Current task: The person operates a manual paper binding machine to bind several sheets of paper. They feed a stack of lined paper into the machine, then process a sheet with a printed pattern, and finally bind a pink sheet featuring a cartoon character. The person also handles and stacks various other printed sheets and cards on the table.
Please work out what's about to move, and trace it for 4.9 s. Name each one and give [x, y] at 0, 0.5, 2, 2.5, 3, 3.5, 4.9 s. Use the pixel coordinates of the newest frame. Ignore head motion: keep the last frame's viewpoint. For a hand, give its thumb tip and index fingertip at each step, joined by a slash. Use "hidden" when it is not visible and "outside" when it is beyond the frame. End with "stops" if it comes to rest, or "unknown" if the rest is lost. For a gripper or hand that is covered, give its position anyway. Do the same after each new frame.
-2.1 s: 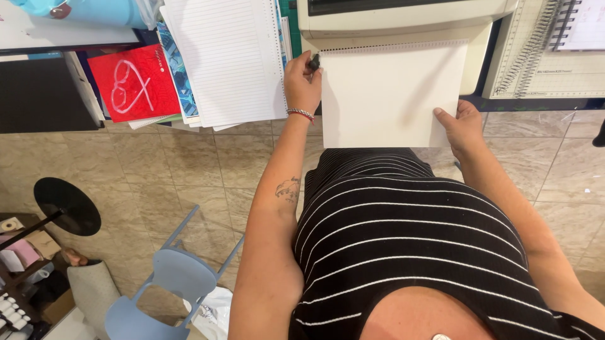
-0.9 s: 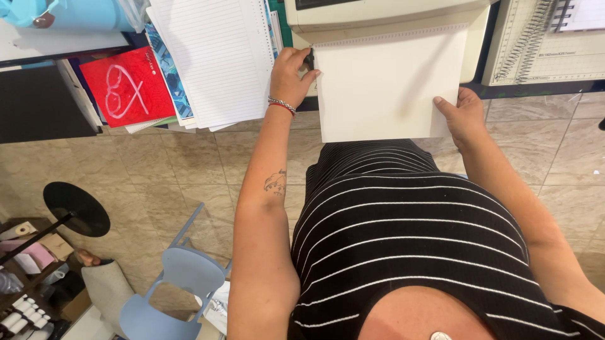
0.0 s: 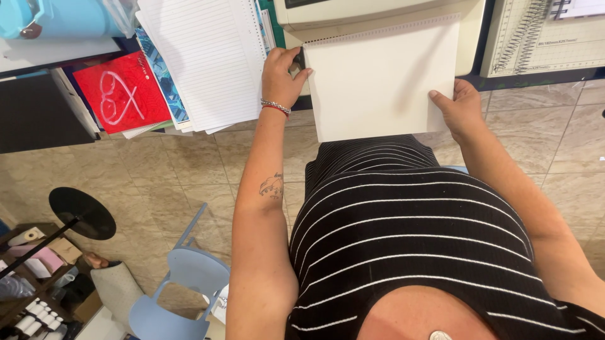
white punched sheet: [381, 80] [382, 79] [379, 79] [378, 80] [379, 79] [383, 80] [381, 63]
left hand: [310, 71]/[299, 49] [312, 71]/[301, 48] [367, 110]/[360, 76] [366, 111]/[360, 77] [367, 110]/[360, 76] [367, 110]/[361, 76] [368, 89]/[359, 52]

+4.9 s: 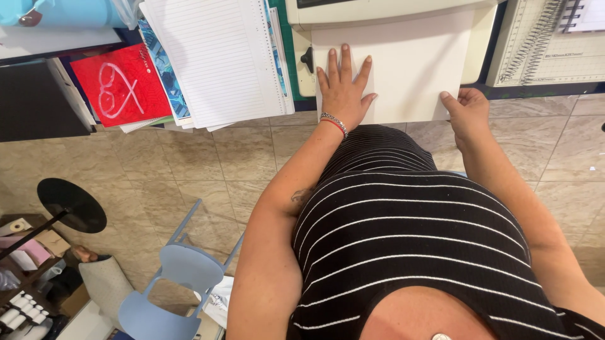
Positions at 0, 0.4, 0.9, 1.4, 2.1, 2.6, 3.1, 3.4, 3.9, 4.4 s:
white punched sheet: [390, 68] [391, 66] [390, 66] [389, 64] [388, 61] [385, 66] [383, 67] [387, 63] [386, 69] [397, 89]
binding machine lever with black grip: hidden hidden hidden hidden [513, 75] [525, 77] hidden hidden hidden hidden
left hand: [376, 94]/[369, 57] [376, 90]/[369, 52] [376, 89]/[369, 51] [379, 88]/[370, 48] [379, 88]/[370, 49] [377, 88]/[367, 51] [372, 86]/[364, 52] [375, 87]/[367, 51] [322, 103]/[310, 100] [334, 126]/[327, 122]
right hand: [444, 91]/[451, 93] [444, 91]/[452, 91] [443, 89]/[452, 90] outside [494, 119]/[521, 102] [506, 128]/[532, 106] unknown

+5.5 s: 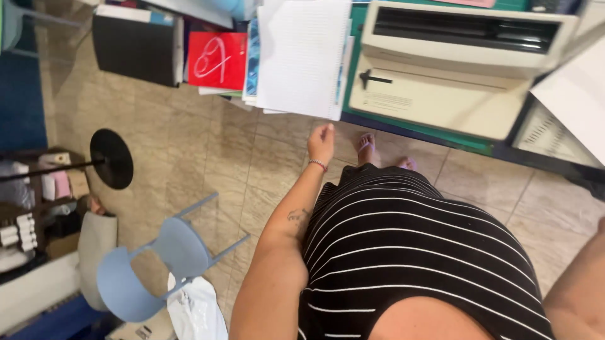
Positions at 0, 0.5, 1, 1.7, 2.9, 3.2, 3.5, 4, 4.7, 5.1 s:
laminated cover with gray pattern and pink cartoon side: hidden hidden hidden hidden [319, 26] [321, 13] [393, 18] [374, 82] [434, 129] [434, 126]
left hand: [332, 126]/[330, 127] [280, 80]/[258, 70] [285, 76]/[261, 57] [277, 69]/[266, 66] [281, 77]/[288, 64] [273, 81]/[279, 73] [275, 73]/[278, 70] [305, 91]/[301, 57] [380, 111]/[376, 109] [387, 113]/[371, 96]

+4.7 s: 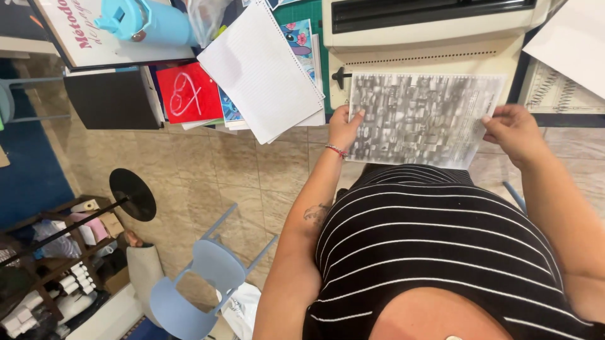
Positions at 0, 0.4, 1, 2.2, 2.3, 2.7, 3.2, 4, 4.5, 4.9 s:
laminated cover with gray pattern and pink cartoon side: [423, 119] [422, 116] [417, 107] [414, 107] [414, 107] [411, 104] [409, 104] [410, 105] [415, 105] [416, 101]
left hand: [363, 112]/[359, 111] [369, 116]/[349, 102] [400, 125]/[380, 88] [395, 125]/[378, 90] [394, 126]/[378, 90] [389, 128]/[376, 91] [389, 128]/[375, 92] [392, 125]/[376, 90] [395, 124]/[377, 88] [395, 121]/[377, 85]
right hand: [482, 120]/[490, 116] [472, 129]/[475, 130] [470, 118]/[474, 119] [469, 116]/[474, 112] [468, 117]/[473, 114] [468, 119]/[474, 115] [465, 120]/[470, 115] [464, 134]/[469, 132] stops

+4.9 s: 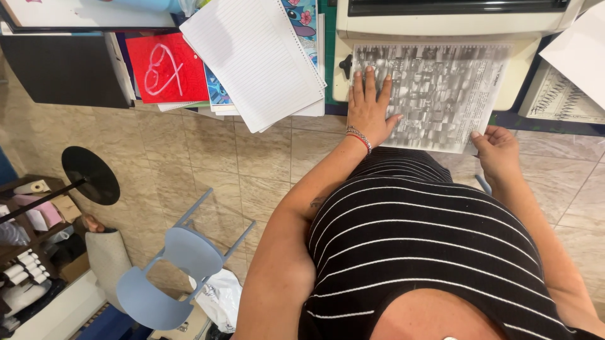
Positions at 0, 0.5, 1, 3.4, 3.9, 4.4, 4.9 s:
binding machine lever with black grip: hidden hidden hidden outside [540, 100] outside hidden
laminated cover with gray pattern and pink cartoon side: [426, 96] [429, 88] [428, 85] [427, 81] [427, 74] [422, 80] [423, 83]
left hand: [402, 116]/[388, 76] [406, 109]/[390, 69] [406, 104]/[391, 65] [412, 98]/[393, 55] stops
right hand: [473, 132]/[476, 129] [477, 125]/[481, 123] [478, 121]/[481, 118] outside [499, 152]/[530, 140] outside [602, 64]/outside

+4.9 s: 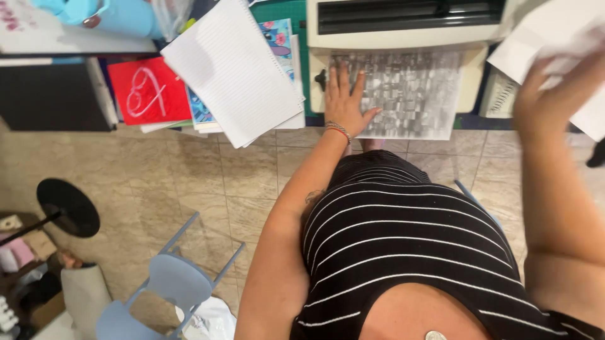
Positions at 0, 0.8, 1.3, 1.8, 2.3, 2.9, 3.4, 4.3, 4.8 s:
laminated cover with gray pattern and pink cartoon side: [393, 92] [394, 90] [395, 91] [400, 106] [401, 114] [399, 119] [399, 125] [421, 118] [340, 82]
left hand: [382, 107]/[361, 69] [356, 125]/[367, 101] [355, 123]/[366, 102] [361, 139]/[372, 121] [371, 144]/[389, 134] [369, 151]/[389, 143] [368, 156]/[385, 149] [342, 154]/[357, 143] [298, 140]/[290, 115]
right hand: [540, 64]/[553, 50] [442, 122]/[447, 120] [441, 125]/[446, 123] [443, 140]/[448, 137] [448, 156]/[449, 148] [406, 112]/[398, 97] [374, 101]/[385, 65] [521, 94]/[495, 66] [467, 40]/[444, 64]

